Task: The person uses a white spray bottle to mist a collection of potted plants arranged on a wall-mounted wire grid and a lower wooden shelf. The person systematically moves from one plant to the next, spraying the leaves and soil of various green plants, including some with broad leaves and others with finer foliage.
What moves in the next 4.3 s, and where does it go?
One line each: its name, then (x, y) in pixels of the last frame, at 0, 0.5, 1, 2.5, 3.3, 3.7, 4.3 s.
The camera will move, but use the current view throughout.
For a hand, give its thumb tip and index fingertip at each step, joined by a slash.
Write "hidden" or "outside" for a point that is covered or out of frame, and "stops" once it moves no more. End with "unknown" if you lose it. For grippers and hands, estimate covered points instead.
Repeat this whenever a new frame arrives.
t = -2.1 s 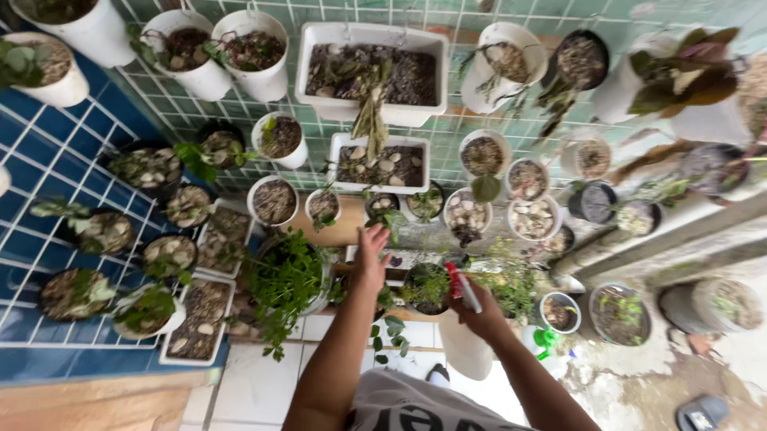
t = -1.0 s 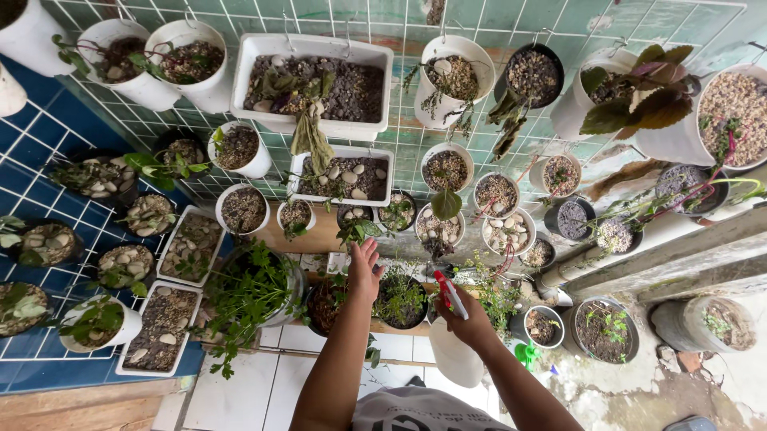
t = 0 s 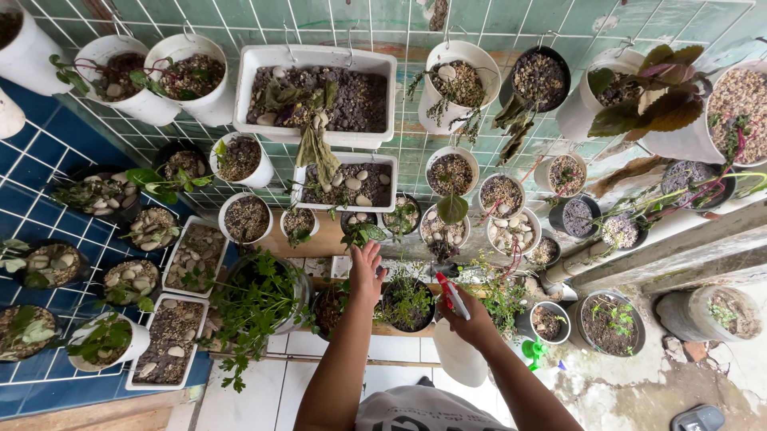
white spray bottle with red nozzle: (459, 336) (453, 339) (480, 350) (497, 357) (489, 322) (491, 323) (503, 318)
left hand: (353, 247)/(373, 240) (359, 246)/(378, 240) (394, 245)/(412, 243) (411, 247)/(429, 244) (420, 206)/(427, 206) (428, 200)/(430, 199) (433, 193)/(428, 184)
right hand: (437, 305)/(441, 296) (435, 307)/(440, 293) (465, 315)/(470, 305) (481, 326)/(488, 306) (486, 299)/(487, 282) (486, 300)/(487, 282) (494, 297)/(492, 281)

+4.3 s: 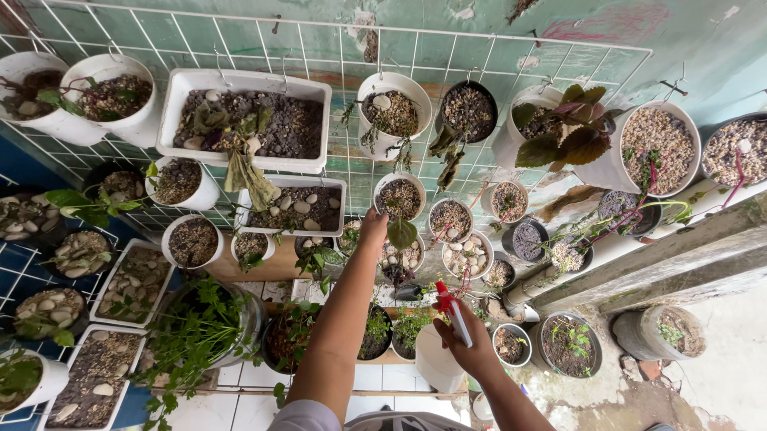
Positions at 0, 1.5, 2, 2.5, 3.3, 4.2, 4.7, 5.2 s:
white spray bottle with red nozzle: (443, 344) (450, 335) (453, 330) (449, 335) (440, 351) (438, 355) (435, 350) (410, 316)
left hand: (386, 215)/(382, 207) (404, 214)/(390, 202) (384, 210)/(374, 198) (380, 215)/(378, 211) (383, 238)/(398, 237) (385, 240)/(395, 233) (389, 246)/(392, 235) (404, 317)/(401, 263)
right hand: (435, 322)/(434, 305) (444, 314)/(446, 297) (448, 311)/(449, 295) (440, 317)/(442, 300) (434, 327)/(438, 313) (431, 329)/(436, 315) (428, 319)/(432, 312) (411, 284)/(413, 272)

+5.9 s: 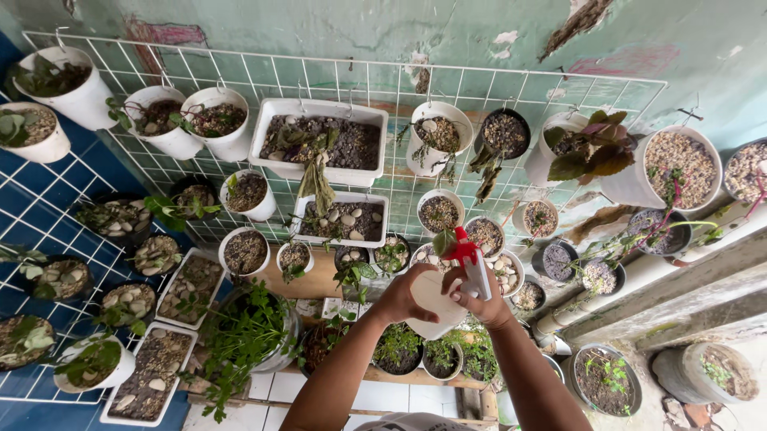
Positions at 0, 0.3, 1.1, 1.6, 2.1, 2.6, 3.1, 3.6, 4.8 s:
white spray bottle with red nozzle: (442, 295) (445, 293) (459, 291) (464, 295) (465, 295) (470, 296) (498, 309) (504, 319) (504, 358)
left hand: (437, 322)/(436, 271) (438, 314)/(440, 266) (448, 309)/(450, 263) (457, 317)/(454, 267) (456, 315)/(458, 266) (461, 315)/(463, 267) (488, 326)/(490, 281) (496, 337)/(498, 290) (476, 306)/(483, 291)
right hand: (453, 295)/(452, 248) (456, 299)/(443, 237) (470, 294)/(448, 252) (484, 310)/(460, 259) (478, 302)/(468, 254) (474, 285)/(476, 245) (507, 294)/(518, 252) (511, 304)/(521, 266) (511, 326)/(513, 305)

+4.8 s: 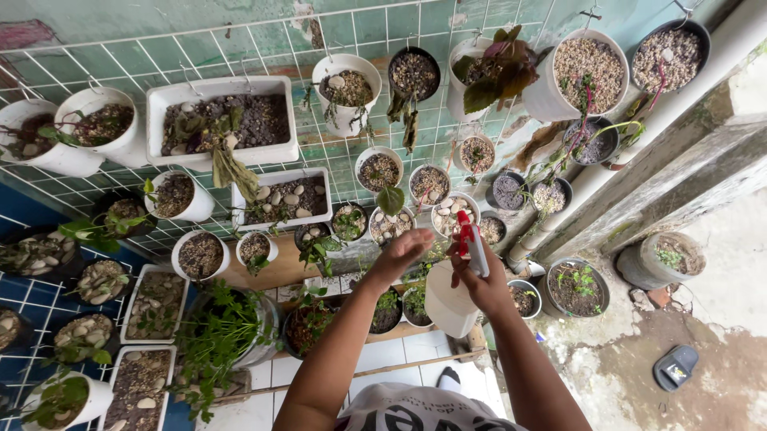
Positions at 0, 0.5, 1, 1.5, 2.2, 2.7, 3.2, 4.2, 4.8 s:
white spray bottle with red nozzle: (454, 287) (484, 297) (497, 287) (505, 284) (507, 285) (514, 283) (513, 279) (504, 282) (524, 276)
left hand: (421, 247)/(430, 231) (419, 225)/(417, 224) (425, 226)/(423, 204) (422, 220)/(410, 209) (423, 200)/(417, 200) (420, 186)/(422, 180) (421, 187)/(417, 178) (415, 236)/(413, 232) (454, 201)/(450, 196)
right hand: (455, 257)/(456, 237) (470, 254)/(469, 241) (477, 259)/(471, 244) (482, 259)/(477, 241) (487, 257)/(482, 241) (495, 253)/(488, 238) (491, 253)/(487, 241) (485, 254)/(480, 240) (509, 247)/(507, 239)

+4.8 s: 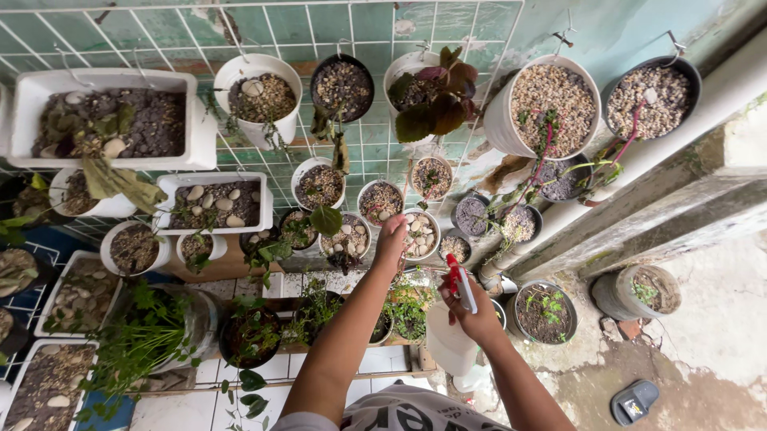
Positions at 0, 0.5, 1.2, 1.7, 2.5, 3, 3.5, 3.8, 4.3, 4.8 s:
white spray bottle with red nozzle: (454, 327) (469, 323) (471, 307) (469, 301) (459, 306) (448, 313) (443, 303) (446, 296) (455, 289) (462, 285)
left hand: (405, 223)/(404, 216) (414, 191)/(404, 173) (410, 187)/(404, 171) (407, 184)/(401, 173) (390, 190)/(393, 188) (390, 208)/(389, 202) (382, 173)/(389, 163) (391, 140)/(396, 128) (400, 134)/(397, 126) (382, 124)/(379, 116)
right hand: (442, 292)/(444, 281) (460, 289)/(459, 277) (462, 278)/(461, 266) (459, 270)/(460, 257) (453, 276)/(456, 261) (436, 282)/(438, 265) (435, 278)/(436, 265) (447, 269)/(449, 254) (464, 259)/(463, 245) (473, 246)/(474, 233)

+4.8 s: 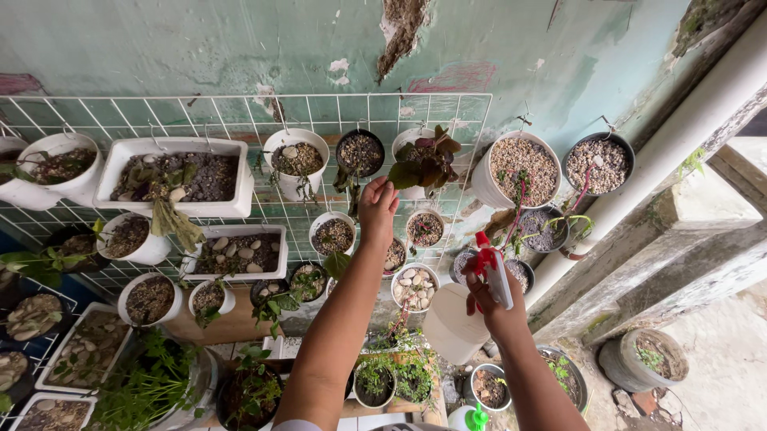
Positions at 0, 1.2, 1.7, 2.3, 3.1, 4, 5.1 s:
white spray bottle with red nozzle: (463, 311) (461, 321) (452, 314) (458, 313) (463, 307) (460, 305) (446, 324)
left hand: (389, 186)/(386, 181) (427, 203)/(431, 200) (400, 198)/(404, 196) (388, 193)/(392, 191) (386, 197)/(390, 195) (429, 209)/(431, 202) (392, 198)/(390, 193)
right hand: (469, 276)/(469, 266) (457, 292)/(459, 284) (461, 283)/(460, 275) (469, 281)/(466, 272) (474, 275)/(471, 264) (465, 280)/(466, 266) (439, 294)/(444, 288)

